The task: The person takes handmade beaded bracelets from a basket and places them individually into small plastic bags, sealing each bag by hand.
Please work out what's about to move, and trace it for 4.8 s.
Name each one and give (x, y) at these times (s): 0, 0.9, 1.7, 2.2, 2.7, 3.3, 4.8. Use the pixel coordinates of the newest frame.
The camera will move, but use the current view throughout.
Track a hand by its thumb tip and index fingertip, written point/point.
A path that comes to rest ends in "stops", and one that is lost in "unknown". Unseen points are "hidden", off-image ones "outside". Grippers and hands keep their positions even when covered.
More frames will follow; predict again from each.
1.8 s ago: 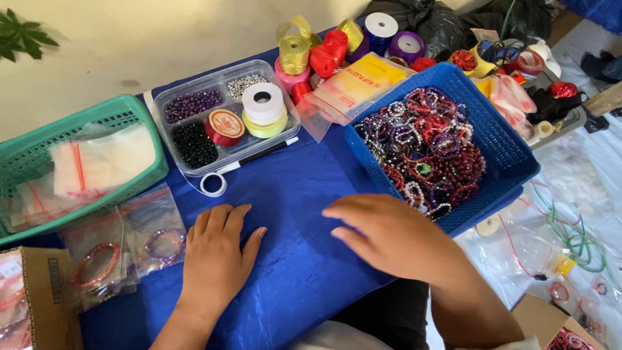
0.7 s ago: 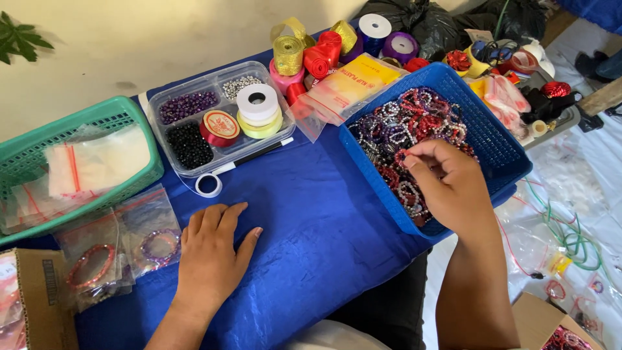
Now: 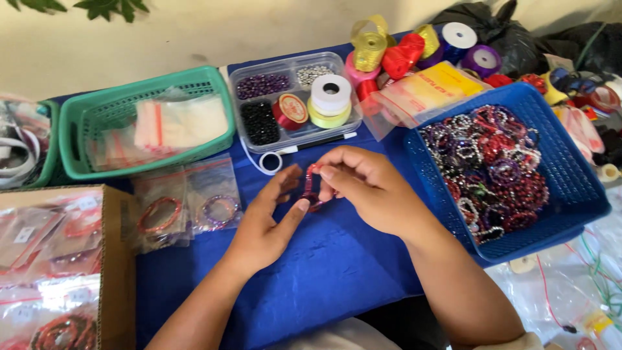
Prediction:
red beaded bracelet: (312, 187) (288, 182) (298, 195) (266, 187) (281, 192) (288, 199) (291, 211)
left hand: (305, 203)/(295, 170) (239, 178)/(245, 184) (307, 210)/(307, 200) (250, 177)/(260, 166) (277, 186)/(285, 178) (287, 194)/(299, 196) (278, 200)/(275, 188)
right hand: (325, 170)/(316, 175) (323, 162)/(323, 161) (308, 190)/(299, 175) (296, 207)/(289, 193) (292, 207)/(289, 198) (297, 196)/(287, 196) (302, 199)/(303, 180)

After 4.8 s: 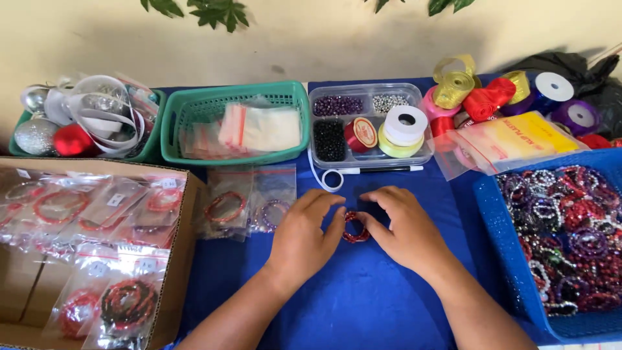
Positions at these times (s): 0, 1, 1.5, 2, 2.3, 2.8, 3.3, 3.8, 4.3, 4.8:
small clear zip bag: hidden hidden hidden (345, 201) (345, 196) (349, 194) (354, 195) (349, 201) (334, 233) (336, 227)
left hand: (341, 213)/(339, 201) (236, 135)/(222, 137) (284, 152)/(276, 167) (339, 219)/(341, 212) (339, 206)/(329, 195) (350, 213)/(353, 213) (350, 223)/(346, 218) (334, 214)/(333, 180) (331, 206)/(327, 208) (347, 241)/(342, 190)
right hand: (361, 216)/(364, 198) (359, 219)/(363, 202) (361, 211)/(366, 191) (354, 223)/(357, 213) (363, 208)/(362, 202) (359, 218)/(360, 210) (365, 209)/(367, 205) (364, 209)/(366, 201) (358, 225)/(357, 216) (347, 244)/(347, 209)

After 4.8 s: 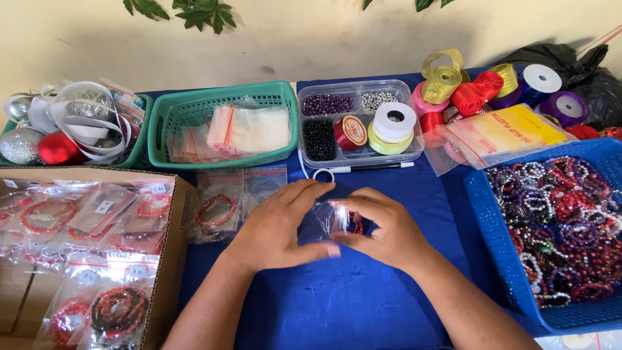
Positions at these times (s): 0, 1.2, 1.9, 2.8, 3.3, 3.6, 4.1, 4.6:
red beaded bracelet: (352, 224) (344, 229) (326, 220) (332, 256) (329, 259) (332, 260) stops
small clear zip bag: (322, 223) (318, 226) (325, 220) (330, 241) (327, 240) (329, 241) stops
left hand: (334, 236)/(327, 186) (325, 257)/(320, 204) (341, 252)/(326, 202) (326, 209)/(325, 180) (312, 249)/(325, 215) (316, 252)/(320, 209) (318, 238)/(319, 210) (322, 240)/(311, 207)
right hand: (336, 240)/(335, 204) (361, 248)/(348, 218) (342, 227)/(339, 201) (354, 204)/(355, 195) (340, 247)/(333, 219) (334, 242)/(332, 208) (326, 238)/(325, 212) (356, 224)/(358, 222)

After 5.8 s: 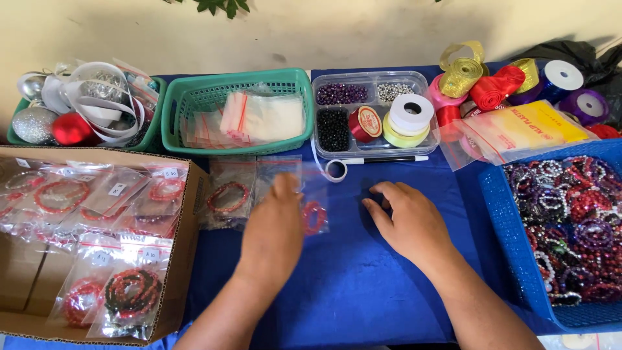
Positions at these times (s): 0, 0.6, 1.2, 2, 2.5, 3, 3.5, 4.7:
red beaded bracelet: (312, 218) hidden hidden hidden (277, 202) stops
small clear zip bag: (309, 201) (283, 168) (278, 182) stops
left hand: (298, 198)/(291, 186) (324, 203)/(302, 166) (330, 215)/(284, 158) (337, 230)/(287, 161) (361, 240)/(351, 221) (360, 235)/(351, 219) (359, 229)/(352, 213) (361, 229)/(353, 212)
right hand: (367, 203)/(374, 191) (363, 208)/(374, 191) (364, 208)/(375, 189) (363, 210)/(375, 191) (364, 209)/(374, 191) (383, 212)/(396, 201) (543, 234)/(523, 201) (585, 195)/(573, 189)

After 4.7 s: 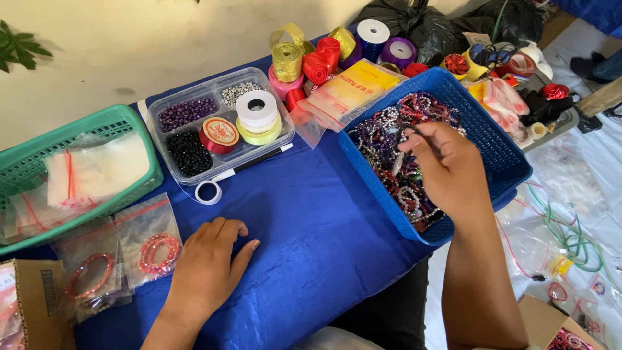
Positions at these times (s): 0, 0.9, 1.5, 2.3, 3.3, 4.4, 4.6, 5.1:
black bracelet with zebra-striped disc: (398, 162) (231, 222) (212, 223) (204, 248) (214, 237) (229, 244) stops
left hand: (256, 245)/(241, 233) (222, 223)/(219, 216) (192, 216)/(199, 212) (212, 221)/(211, 211) (243, 237)/(221, 201) (222, 230)/(206, 202) (164, 215)/(155, 209) (77, 197)/(60, 203)
right hand: (411, 139)/(404, 137) (254, 180)/(244, 182) (252, 204)/(245, 195) (238, 241)/(222, 237) (243, 219)/(233, 211) (245, 252)/(230, 227) (239, 255)/(226, 226) (237, 256)/(225, 226)

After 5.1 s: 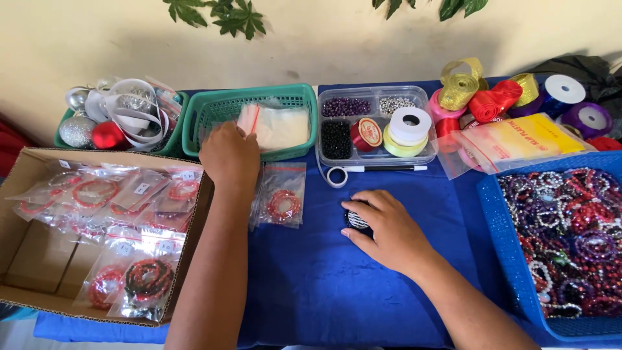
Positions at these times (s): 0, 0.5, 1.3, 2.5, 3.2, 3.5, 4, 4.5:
small clear zip bag: hidden hidden (346, 182) (364, 181) (357, 210) (351, 217) (336, 223) (348, 220)
left hand: (251, 137)/(240, 137) (294, 156)/(293, 152) (354, 211)/(344, 207) (352, 214)/(345, 218) (339, 201)/(341, 194) (339, 210)/(337, 206) (332, 210)/(328, 203) (355, 247)/(352, 192)
right hand: (344, 234)/(345, 205) (344, 224)/(356, 177) (372, 205)/(372, 197) (361, 210)/(365, 209) (372, 212)/(374, 211) (358, 224)/(350, 212) (350, 242)/(350, 205) (355, 236)/(357, 208)

